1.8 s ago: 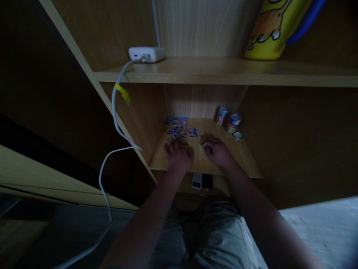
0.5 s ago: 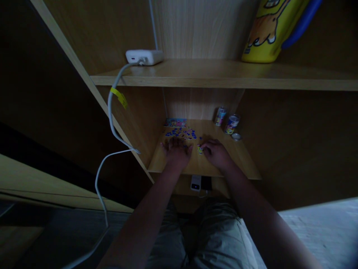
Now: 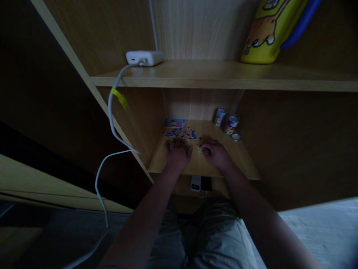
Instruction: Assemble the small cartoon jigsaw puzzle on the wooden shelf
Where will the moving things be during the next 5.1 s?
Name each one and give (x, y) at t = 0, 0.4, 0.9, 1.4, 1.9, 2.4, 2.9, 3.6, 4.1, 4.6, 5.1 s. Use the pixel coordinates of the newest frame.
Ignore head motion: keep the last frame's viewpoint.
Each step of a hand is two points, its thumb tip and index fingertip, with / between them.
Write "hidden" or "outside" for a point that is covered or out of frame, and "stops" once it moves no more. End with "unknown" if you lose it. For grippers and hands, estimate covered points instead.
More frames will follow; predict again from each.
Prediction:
left hand: (191, 148)/(184, 142) (191, 148)/(183, 141) (191, 147)/(182, 139) (187, 141)/(182, 136) (187, 142)/(181, 138) (187, 142)/(180, 136) (189, 142)/(182, 134) (190, 143)/(187, 136) unknown
right hand: (204, 149)/(200, 150) (204, 149)/(200, 150) (205, 149)/(200, 150) (205, 148)/(201, 150) (205, 149)/(201, 151) (205, 149)/(201, 150) (205, 149)/(201, 151) (204, 149)/(200, 151) (205, 148)/(200, 150) (205, 147)/(200, 149) (208, 145)/(203, 143)

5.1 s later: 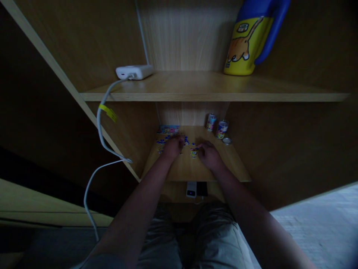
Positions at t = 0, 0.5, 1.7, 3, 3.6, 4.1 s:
small jigsaw piece: (184, 140) (187, 140) (193, 153) stops
left hand: (183, 143)/(185, 143) (185, 142)/(187, 144) (193, 158)/(196, 159) stops

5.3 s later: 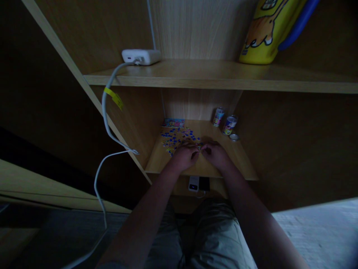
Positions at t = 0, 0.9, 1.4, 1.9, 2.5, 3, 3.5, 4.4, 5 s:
left hand: (198, 154)/(200, 155) (199, 156)/(203, 157) (196, 148)/(194, 143) (194, 142)/(192, 138) (195, 144)/(193, 139) (195, 144)/(194, 137) (194, 143)/(192, 138) (191, 150)/(201, 147) (189, 149)/(199, 148)
right hand: (203, 151)/(201, 152) (207, 150)/(201, 152) (206, 149)/(201, 150) (205, 148)/(200, 149) (205, 148)/(201, 148) (188, 132)/(184, 131) (206, 132)/(202, 130) (212, 145)/(212, 146) (214, 149)/(209, 152)

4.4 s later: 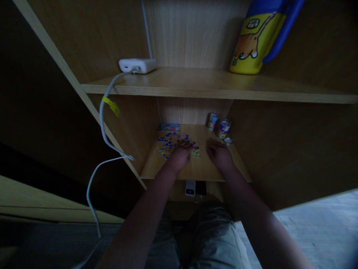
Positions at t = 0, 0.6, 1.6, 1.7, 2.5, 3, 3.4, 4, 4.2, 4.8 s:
small jigsaw piece: (208, 148) (206, 154) (205, 150) (205, 150) (198, 150) (198, 150) (198, 151) hidden hidden hidden
left hand: (188, 154)/(197, 152) (185, 154)/(195, 152) (190, 153)/(195, 155) (190, 153)/(195, 155) (191, 154)/(197, 155) (192, 154)/(196, 157) (192, 155)/(195, 159) (191, 155)/(196, 157) (192, 155)/(197, 157) (195, 157)/(200, 159)
right hand: (208, 149)/(207, 150) (209, 153)/(205, 156) (206, 151)/(206, 150) (206, 151)/(206, 150) (200, 153)/(197, 154) (200, 152)/(198, 153) (199, 153)/(200, 156) (207, 156)/(206, 154) stops

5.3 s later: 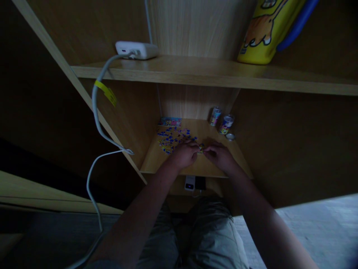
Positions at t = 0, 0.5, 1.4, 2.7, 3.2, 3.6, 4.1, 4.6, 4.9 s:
small yellow jigsaw piece: hidden hidden hidden hidden (156, 157) (159, 150) (204, 146) stops
left hand: (196, 154)/(202, 154) (205, 161)/(206, 155) (207, 166)/(206, 158) unknown
right hand: (205, 152)/(204, 154) (208, 151)/(203, 152) (208, 151)/(205, 153) (158, 157)/(158, 156) (156, 159)/(157, 159) (159, 149)/(162, 150) (206, 144)/(204, 145) (204, 147)/(202, 147) (205, 145)/(202, 144)

